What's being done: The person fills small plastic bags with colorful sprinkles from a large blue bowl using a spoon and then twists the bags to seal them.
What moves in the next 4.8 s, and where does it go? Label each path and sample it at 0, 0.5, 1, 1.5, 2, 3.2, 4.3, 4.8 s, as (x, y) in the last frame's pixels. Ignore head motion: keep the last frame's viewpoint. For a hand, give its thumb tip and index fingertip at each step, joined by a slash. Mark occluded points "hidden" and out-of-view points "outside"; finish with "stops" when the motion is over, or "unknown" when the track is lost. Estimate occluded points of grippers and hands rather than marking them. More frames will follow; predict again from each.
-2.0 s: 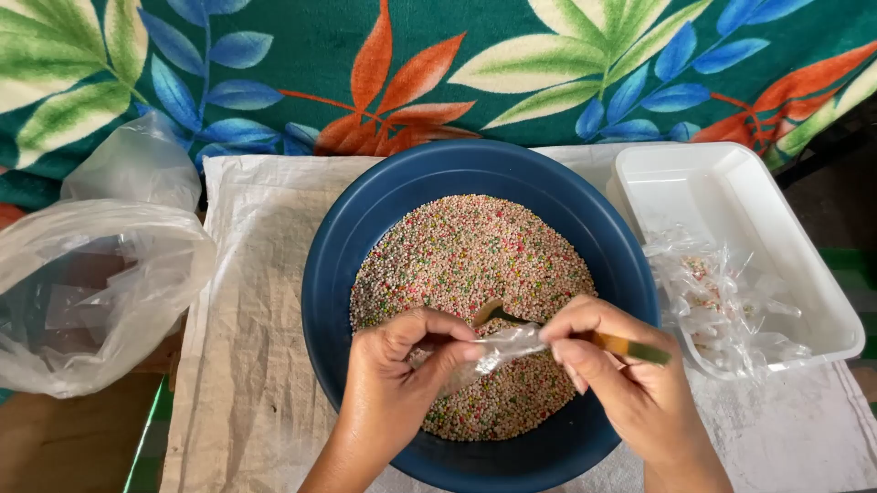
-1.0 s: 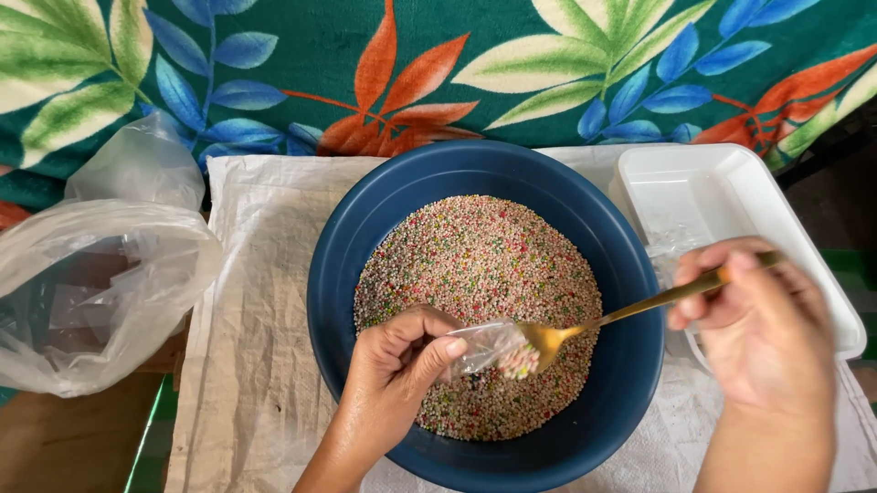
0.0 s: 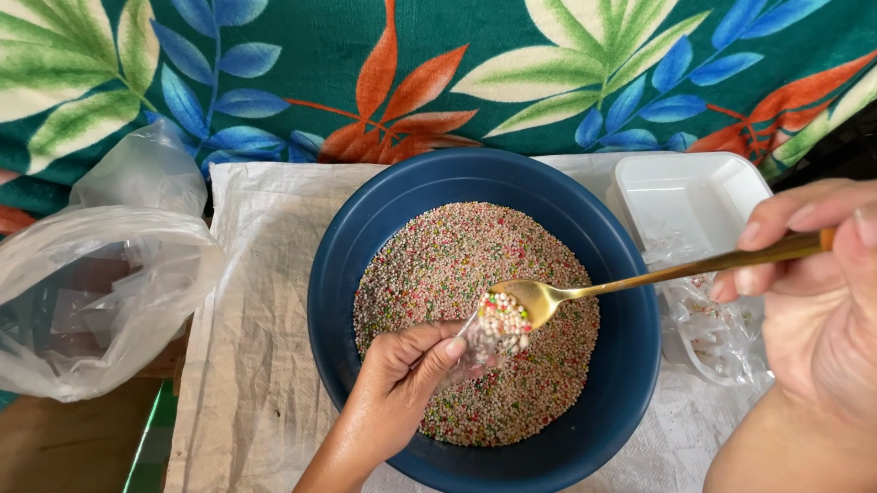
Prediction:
gold spoon: (665, 275) (675, 305) (537, 374) (670, 277) (518, 355) (518, 302) stops
small clear plastic bag: (482, 340) (480, 321) (471, 310) (475, 310) (474, 318) (571, 310) (587, 325) (573, 358)
left hand: (463, 344)/(492, 336) (469, 318)/(483, 299) (461, 315)/(465, 284) (460, 320)/(462, 283) (460, 316)/(463, 278) (529, 330)/(517, 368) (511, 379)/(502, 423) (502, 401)/(479, 416)
right hand: (856, 220)/(798, 224) (851, 302)/(797, 288) (586, 352)/(560, 358) (850, 266)/(804, 263) (513, 423)/(488, 414) (670, 259)/(678, 257) (569, 327)/(543, 368) (782, 241)/(753, 322)

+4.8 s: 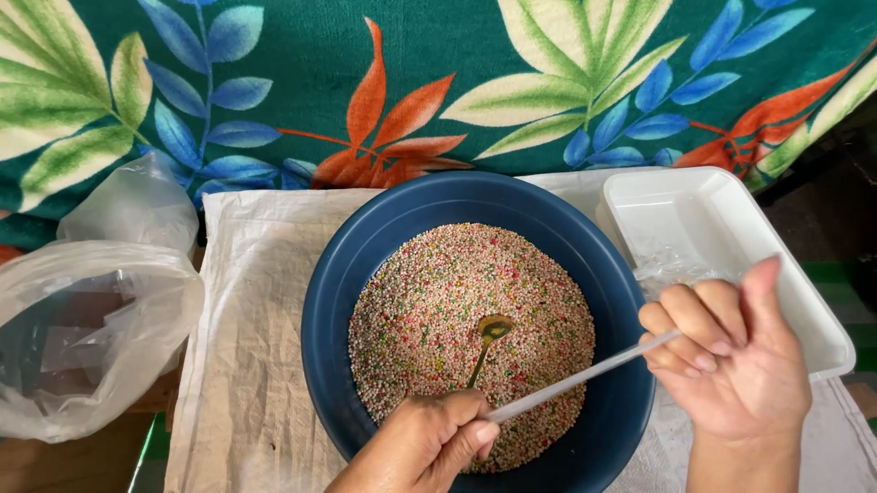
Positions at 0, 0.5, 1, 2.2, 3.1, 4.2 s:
small clear plastic bag: (569, 382) (492, 401) (503, 399) (490, 351) (506, 342) (535, 398)
left hand: (499, 428)/(477, 444) (515, 370)/(511, 370) (517, 406)/(501, 394) (500, 352)/(490, 347) (513, 373)/(508, 346) (508, 390)/(529, 398)
right hand: (766, 260)/(743, 340) (562, 404)/(570, 459) (571, 309)/(571, 374) (493, 397)/(508, 375) (526, 369)/(521, 360) (549, 414)/(605, 423)

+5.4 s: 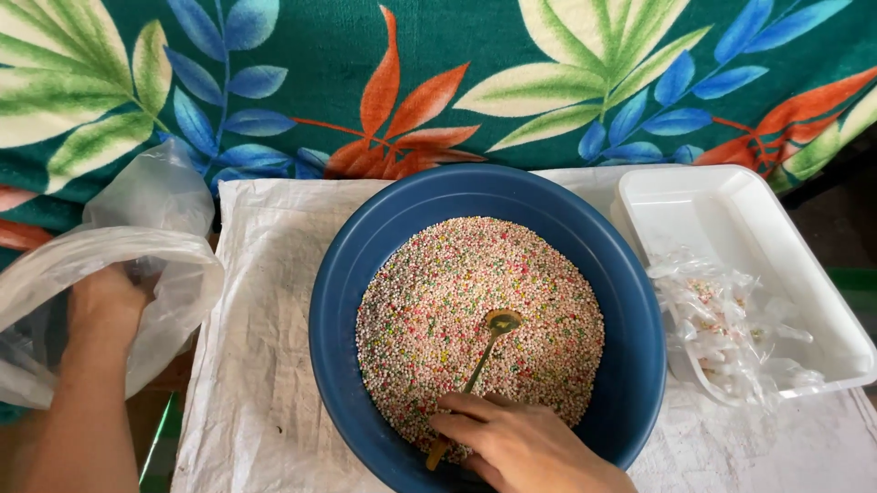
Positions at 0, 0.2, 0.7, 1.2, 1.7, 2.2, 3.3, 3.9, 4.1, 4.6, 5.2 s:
gold spoon: (476, 375) (476, 375) (476, 375) (476, 375) (476, 375) (487, 386) (571, 326) (623, 317) (598, 328) (618, 325) (546, 366)
small clear plastic bag: hidden hidden hidden (401, 384) (485, 380) (442, 333) (436, 351) (434, 351) (439, 345) (447, 346) (449, 346)
left hand: (158, 275)/(130, 255) (153, 265)/(129, 263) (132, 259)/(99, 271) (394, 378)/(403, 355) (446, 367)/(467, 300) (461, 326)/(443, 324) (443, 347)/(428, 325) (443, 342)/(440, 328) (449, 343)/(446, 326) (453, 351)/(456, 320) (455, 352)/(454, 327)
right hand: (476, 460)/(430, 422) (477, 463)/(432, 426) (475, 460)/(432, 424) (453, 434)/(454, 349) (503, 387)/(486, 411) (497, 453)/(441, 428) (644, 309)/(622, 302) (766, 325)/(725, 302) (665, 314)/(635, 312) (705, 305)/(679, 294) (607, 455)/(560, 422)

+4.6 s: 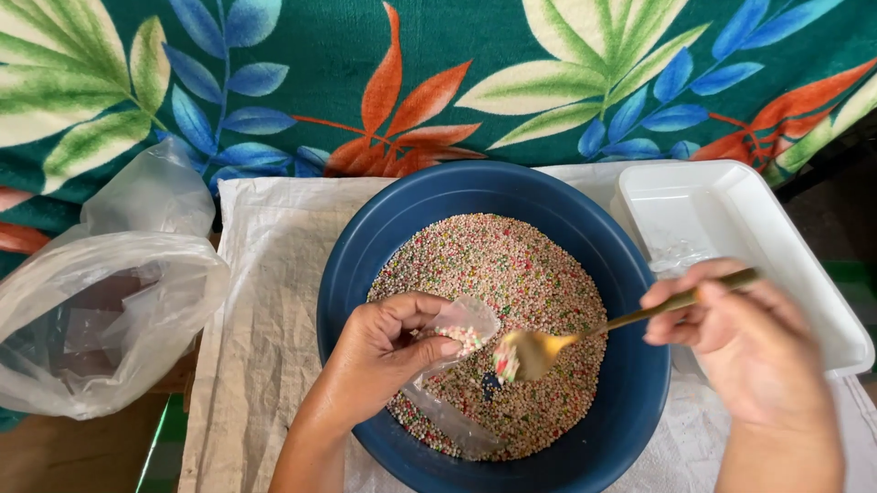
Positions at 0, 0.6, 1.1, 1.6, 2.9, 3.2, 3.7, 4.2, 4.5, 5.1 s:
gold spoon: (623, 320) (556, 362) (496, 372) stops
small clear plastic bag: (452, 345) (454, 344) (506, 323) (561, 297) (580, 318) (609, 317) (603, 376) (538, 405) (531, 382) (504, 318)
left hand: (458, 350)/(461, 319) (461, 351)/(459, 326) (530, 325)/(526, 299) (580, 310)/(589, 340) (509, 396)/(503, 439) (512, 402)/(501, 460) (539, 445)/(524, 468) (564, 367)/(547, 353) (556, 375)/(544, 368) (519, 320)/(515, 325)
right hand: (707, 299)/(681, 289) (617, 449)/(569, 417) (558, 323)/(556, 310) (591, 275)/(589, 280) (537, 365)/(532, 406) (594, 320)/(602, 361) (811, 209)/(773, 304) (557, 354)/(549, 393) (638, 299)/(601, 344) (504, 370)/(516, 350)

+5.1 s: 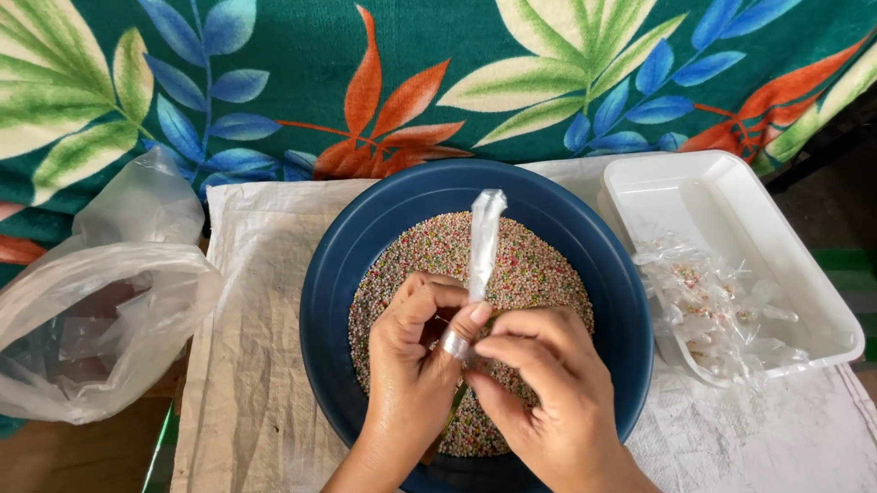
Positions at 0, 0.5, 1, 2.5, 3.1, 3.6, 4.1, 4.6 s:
gold spoon: (458, 397) (458, 397) (458, 397) (458, 397) (458, 397) (458, 397) (458, 397) (467, 365)
small clear plastic bag: (473, 308) (492, 333) (469, 310) (491, 344) (487, 358) (679, 255) (754, 290) (754, 290)
left hand: (487, 310)/(484, 315) (500, 341)/(481, 327) (481, 338)/(489, 320) (514, 380)/(482, 341) (487, 375)/(486, 364) (403, 393)/(373, 308) (108, 329)/(112, 318) (146, 273)/(126, 272)
right hand: (474, 359)/(484, 339) (504, 347)/(506, 341) (496, 340)/(493, 325) (520, 333)/(522, 336) (507, 362)/(521, 370) (743, 264)/(743, 268) (527, 385)/(501, 354) (461, 434)/(456, 434)

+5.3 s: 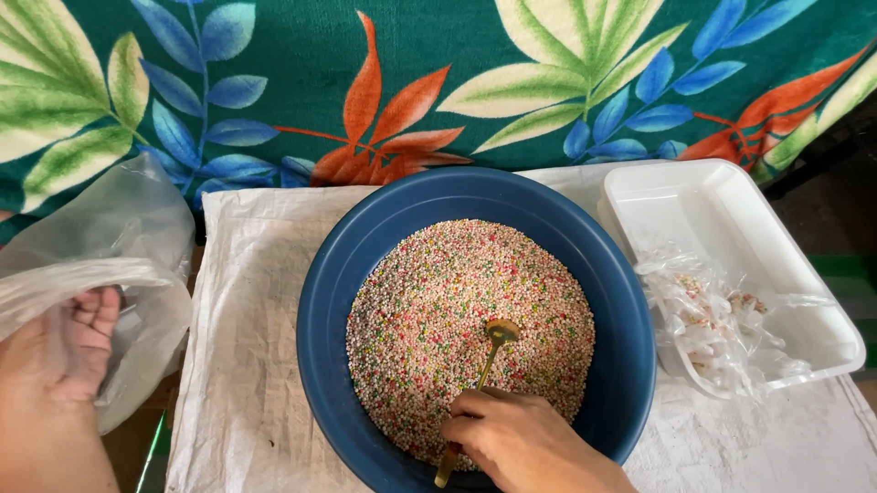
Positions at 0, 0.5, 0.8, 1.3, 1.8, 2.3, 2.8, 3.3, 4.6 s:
gold spoon: (481, 383) (481, 381) (483, 379) (483, 382) (570, 409) (544, 369) (564, 370) (661, 304) (507, 409)
small clear plastic bag: hidden hidden hidden (301, 307) (486, 342) (455, 374) (457, 367) (459, 355) (446, 353)
large translucent plastic bag: (99, 290) (114, 257) (147, 263) (141, 293) stops
left hand: (62, 291)/(72, 284) (82, 168)/(120, 171) (205, 200)/(204, 193) (299, 319)/(278, 288) (475, 379)/(463, 300) (448, 366)/(454, 388) (446, 375)/(443, 374) (436, 349)/(433, 341) (442, 351)/(442, 284)
right hand: (465, 447)/(452, 446) (468, 451)/(444, 443) (470, 449)/(444, 442) (474, 425)/(441, 398) (510, 385)/(505, 384) (550, 353)/(525, 381) (627, 325)/(602, 346) (778, 262)/(729, 286) (547, 464)/(522, 454)

